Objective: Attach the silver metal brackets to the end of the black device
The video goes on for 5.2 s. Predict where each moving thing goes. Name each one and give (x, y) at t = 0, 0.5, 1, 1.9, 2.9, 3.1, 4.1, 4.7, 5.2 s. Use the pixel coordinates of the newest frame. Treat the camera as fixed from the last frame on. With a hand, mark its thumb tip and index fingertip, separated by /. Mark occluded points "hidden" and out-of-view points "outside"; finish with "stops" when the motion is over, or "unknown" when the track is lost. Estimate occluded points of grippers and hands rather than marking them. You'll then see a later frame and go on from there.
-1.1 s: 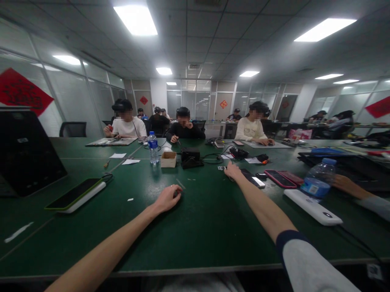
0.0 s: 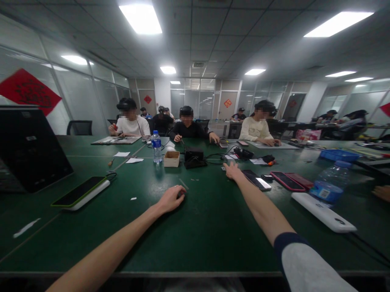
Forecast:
right hand: (227, 171)/(224, 165) (223, 170)/(220, 165) (216, 168)/(215, 165) (228, 171)/(226, 168) (226, 172)/(223, 166) (227, 172)/(223, 167) (228, 172)/(223, 167) (227, 170)/(232, 165) (227, 169)/(233, 165)

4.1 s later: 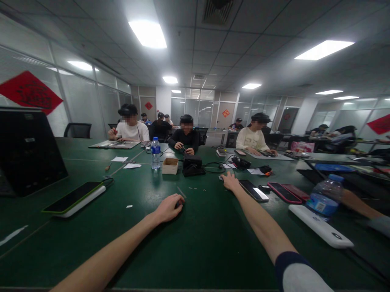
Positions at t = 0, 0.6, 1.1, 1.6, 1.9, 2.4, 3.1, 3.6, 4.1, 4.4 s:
right hand: (226, 181)/(221, 176) (226, 179)/(230, 175) (225, 179)/(231, 174) (225, 179)/(231, 174) (225, 180)/(231, 173) (224, 180)/(232, 175) (226, 182)/(230, 181) stops

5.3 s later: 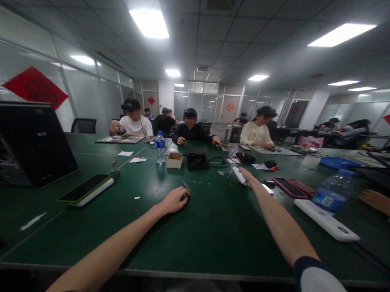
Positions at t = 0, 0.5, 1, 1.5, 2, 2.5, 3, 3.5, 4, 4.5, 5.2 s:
black device with silver edges: (239, 176) (240, 178) (240, 177) (241, 176) (233, 183) (192, 209) stops
silver metal bracket: (221, 173) (221, 173) (221, 173) (221, 173) (221, 173) (221, 173) (221, 173) (221, 173) (221, 173) (221, 174) (209, 180)
silver metal bracket: (230, 173) (230, 173) (230, 173) (230, 173) (230, 173) (230, 173) (228, 174) (227, 174) (227, 174) (222, 176) (214, 180)
right hand: (238, 170)/(237, 173) (238, 171)/(237, 174) (237, 172)/(237, 174) (237, 180)/(242, 172) (226, 181)/(230, 181) (194, 191)/(200, 193) (227, 173)/(232, 174) (229, 171)/(230, 169) (234, 170)/(236, 167) (220, 171)/(225, 169) (209, 181)/(209, 176)

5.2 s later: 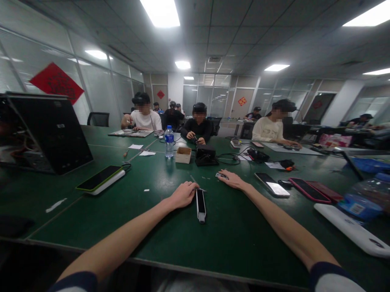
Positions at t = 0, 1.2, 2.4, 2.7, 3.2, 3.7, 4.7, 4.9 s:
silver metal bracket: (219, 176) (208, 189) stops
silver metal bracket: (224, 177) (216, 190) stops
right hand: (218, 177)/(219, 172) (219, 170)/(226, 167) (222, 187)/(218, 189) (224, 188)/(220, 188) (221, 189)/(220, 187) (220, 189)/(217, 189) (224, 189)/(223, 189) (223, 187)/(222, 187)

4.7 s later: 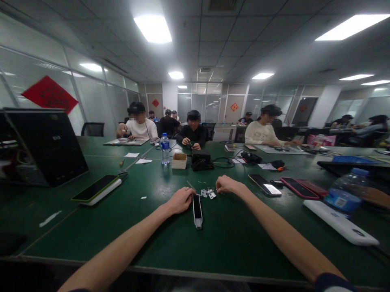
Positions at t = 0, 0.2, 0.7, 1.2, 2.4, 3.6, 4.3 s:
black device with silver edges: (197, 211) (197, 211) (197, 211) (199, 219) (201, 218) (200, 218) (206, 218)
left hand: (191, 197)/(196, 196) (190, 197)/(195, 196) (193, 200)/(198, 199) (195, 202)/(200, 202) (196, 203)/(200, 201) (195, 203)/(200, 201) (197, 203)/(207, 196)
right hand: (220, 193)/(218, 192) (219, 191)/(218, 191) (213, 199)/(211, 198) (209, 201)/(207, 204) (208, 203)/(207, 201) (207, 199)/(208, 202) (207, 196)/(208, 196)

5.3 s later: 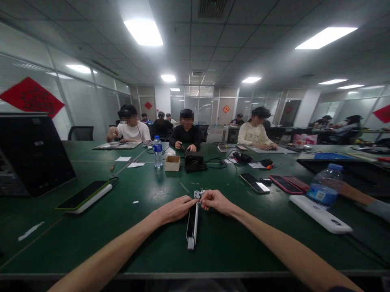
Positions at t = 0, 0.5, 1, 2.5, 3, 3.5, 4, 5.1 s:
black device with silver edges: (193, 225) (193, 221) (192, 220) (188, 230) (187, 233) (192, 224) (194, 224) (194, 221)
left hand: (189, 207)/(200, 201) (187, 204)/(198, 197) (186, 203)/(198, 195) (189, 211)/(199, 208) (190, 214)/(201, 210) (189, 207)/(197, 204) stops
right hand: (201, 202)/(202, 203) (197, 197)/(200, 198) (197, 196)/(200, 197) (201, 210)/(202, 212) (202, 212)/(200, 215) (201, 207)/(200, 210) (199, 203)/(193, 202) (267, 175)/(265, 180)

